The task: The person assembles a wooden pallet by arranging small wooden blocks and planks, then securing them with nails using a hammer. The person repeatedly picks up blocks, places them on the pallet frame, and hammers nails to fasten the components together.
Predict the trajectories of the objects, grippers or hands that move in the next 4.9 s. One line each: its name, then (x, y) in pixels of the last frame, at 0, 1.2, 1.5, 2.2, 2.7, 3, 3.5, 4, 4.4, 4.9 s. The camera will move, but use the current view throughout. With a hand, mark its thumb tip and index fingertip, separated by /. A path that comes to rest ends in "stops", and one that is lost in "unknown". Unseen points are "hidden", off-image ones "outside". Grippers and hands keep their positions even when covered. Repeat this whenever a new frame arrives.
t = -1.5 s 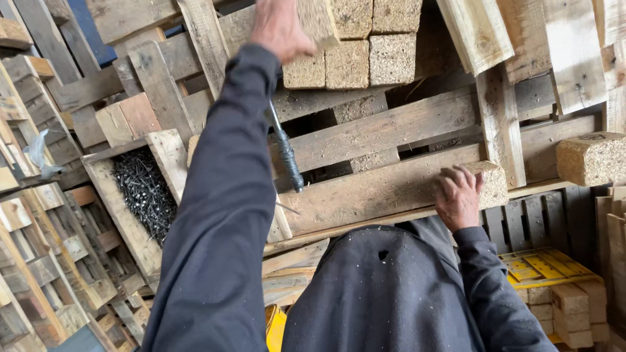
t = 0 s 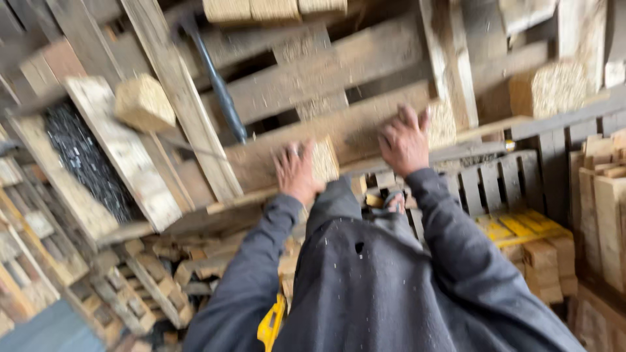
chipboard block: (321, 161) (333, 85) stops
bundle of pale yellowish planks: (526, 12) outside outside outside outside outside outside outside outside outside
left hand: (324, 185)/(307, 133) outside outside outside outside outside outside outside outside outside
right hand: (379, 137)/(379, 132) (412, 110)/(403, 108) outside outside outside outside (468, 32)/(469, 13) (459, 20)/outside (476, 2)/outside outside

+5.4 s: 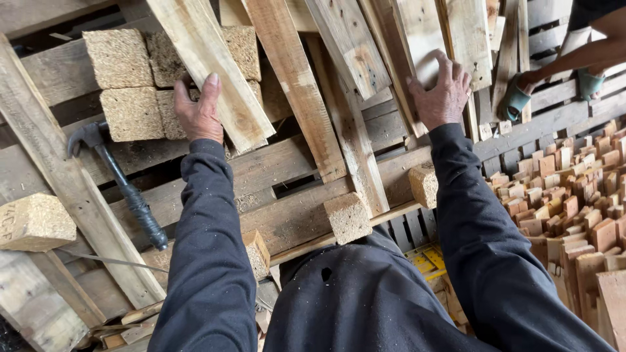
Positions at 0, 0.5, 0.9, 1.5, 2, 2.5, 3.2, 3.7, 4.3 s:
bundle of pale yellowish planks: (210, 64) (210, 46) (203, 28) (188, 8) (184, 8) outside outside outside (153, 13)
reddish-brown plank: (295, 83) (295, 83) (295, 83) (290, 14) outside stops
greyish plank with knots and nail holes: (424, 44) (408, 15) (405, 4) outside outside outside outside outside outside
wide pale plank: (469, 44) (469, 44) (469, 44) (469, 44) (469, 44) (469, 44) (469, 44) (462, 1) (530, 18)
left hand: (213, 72)/(176, 75) (218, 65)/(185, 67) (219, 60)/(186, 63) (215, 58)/(183, 59) (213, 69)/(185, 69) (209, 74)/(189, 66) (207, 78)/(171, 79) (191, 79)/(164, 90) (184, 86)/(169, 86)
right hand: (403, 74)/(436, 37) (401, 89)/(428, 57) (372, 84)/(384, 54) (335, 76)/(336, 35) (319, 27)/outside (372, 67)/(419, 17) (386, 67)/(432, 25) (438, 57)/(468, 50) (480, 50)/(507, 29)

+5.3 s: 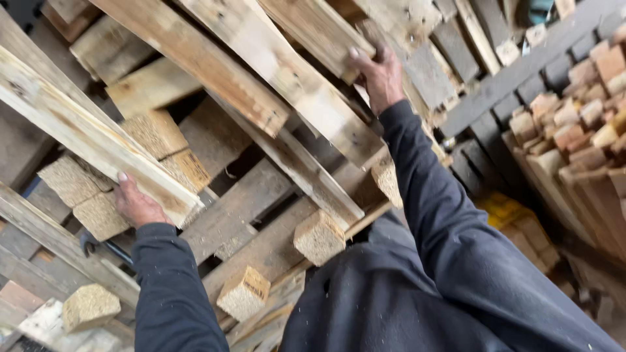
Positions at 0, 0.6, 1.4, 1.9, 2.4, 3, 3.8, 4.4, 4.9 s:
bundle of pale yellowish planks: (83, 132) (71, 114) (90, 123) (82, 119) (82, 113) (92, 121) (104, 124) (120, 146) (229, 86)
greyish plank with knots and nail holes: (284, 73) (248, 23) (198, 59) (198, 59) (198, 59) (212, 7) (230, 18) (273, 66) (273, 66)
tan wood-grain plank: (318, 34) outside outside outside outside hidden hidden hidden hidden
left hand: (119, 170)/(119, 164) (124, 156)/(127, 152) (120, 150)/(118, 152) (120, 147)/(130, 144) (122, 144)/(133, 144) (116, 144)/(122, 141) (119, 139)/(126, 137) (121, 189)/(159, 164) (216, 169)/(203, 129)
right hand: (344, 44)/(360, 28) (319, 108)/(315, 57) (277, 54)/(283, 16) (272, 54)/outside (291, 24)/outside (292, 74)/(277, 35) (283, 59)/(277, 27) (207, 174)/(212, 168) (212, 143)/(234, 106)

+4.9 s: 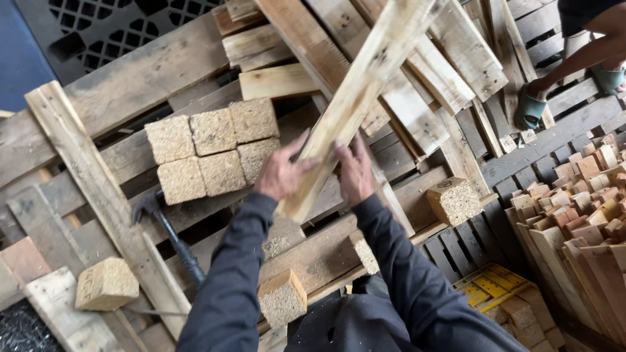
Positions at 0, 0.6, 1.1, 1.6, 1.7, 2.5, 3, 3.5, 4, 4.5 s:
bundle of pale yellowish planks: (354, 98) (363, 53) (378, 239) (373, 235) (361, 237) (353, 236) (350, 238) (347, 227) (351, 214) (361, 207)
left hand: (319, 160)/(303, 132) (351, 91)/(324, 44) (317, 307)/(303, 266) (334, 296)/(318, 262) (331, 291)/(314, 258) (371, 278)/(371, 245) (369, 275)/(370, 247) (371, 262)/(374, 234) (386, 267)/(373, 238) (331, 310)/(323, 299)
right hand: (336, 134)/(346, 115) (392, 146)/(385, 139) (517, 216)/(513, 199) (484, 205)/(483, 196) (471, 205)/(473, 195) (464, 210)/(463, 203) (465, 212)/(463, 206) (469, 202)/(466, 196) (481, 212)/(479, 202) (355, 305)/(347, 297)

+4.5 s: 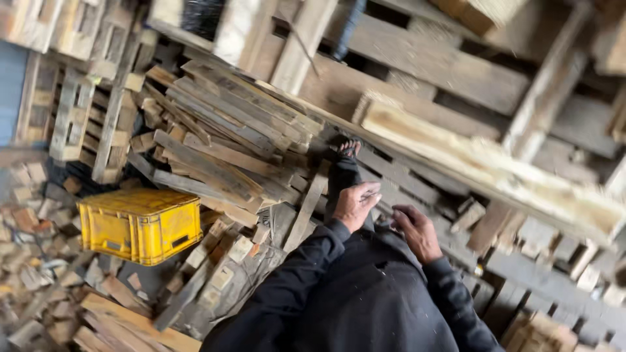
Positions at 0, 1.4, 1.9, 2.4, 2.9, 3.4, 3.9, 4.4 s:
handful of steel nails: hidden hidden (203, 30) outside (203, 11) (218, 17) (211, 33) (212, 23)
left hand: (377, 194)/(377, 184) (178, 38)/(177, 42) (176, 33)/(173, 34) outside (186, 3)/outside (196, 15)/(205, 7) (186, 26)/(191, 19) (189, 13)/(201, 13)
right hand: (397, 212)/(392, 205) (194, 31)/(187, 26) (196, 27)/(191, 25) outside outside (227, 18)/(234, 20) (216, 5)/outside outside

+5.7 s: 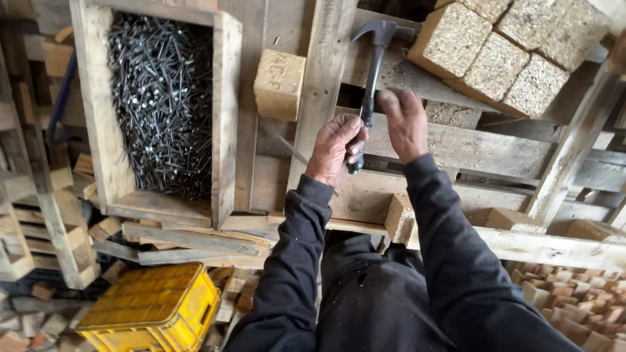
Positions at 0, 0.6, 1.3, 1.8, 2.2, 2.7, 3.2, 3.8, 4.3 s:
claw hammer with dark grip: (370, 93) (391, 96) (541, 328) (529, 294) (520, 296) (551, 316) (589, 333) (545, 320) (548, 314)
handful of steel nails: (347, 145) (326, 171) (541, 265) (537, 227) (542, 242) (556, 254) (548, 246) hidden hidden
left hand: (355, 120)/(358, 127) (320, 165)/(325, 154) (557, 259)/(549, 258) (544, 235)/(542, 228) (552, 252)/(552, 246) (563, 261)/(565, 257) (558, 255)/(560, 250) (528, 259)/(547, 218) (524, 254)/(543, 217)
right hand: (379, 91)/(385, 86) (380, 135)/(385, 117) (504, 330)/(504, 324) (501, 309)/(502, 304) (496, 299)/(486, 300) (524, 323)/(511, 323) (561, 340)/(541, 328) (524, 330)/(504, 326) (525, 324)/(507, 319)

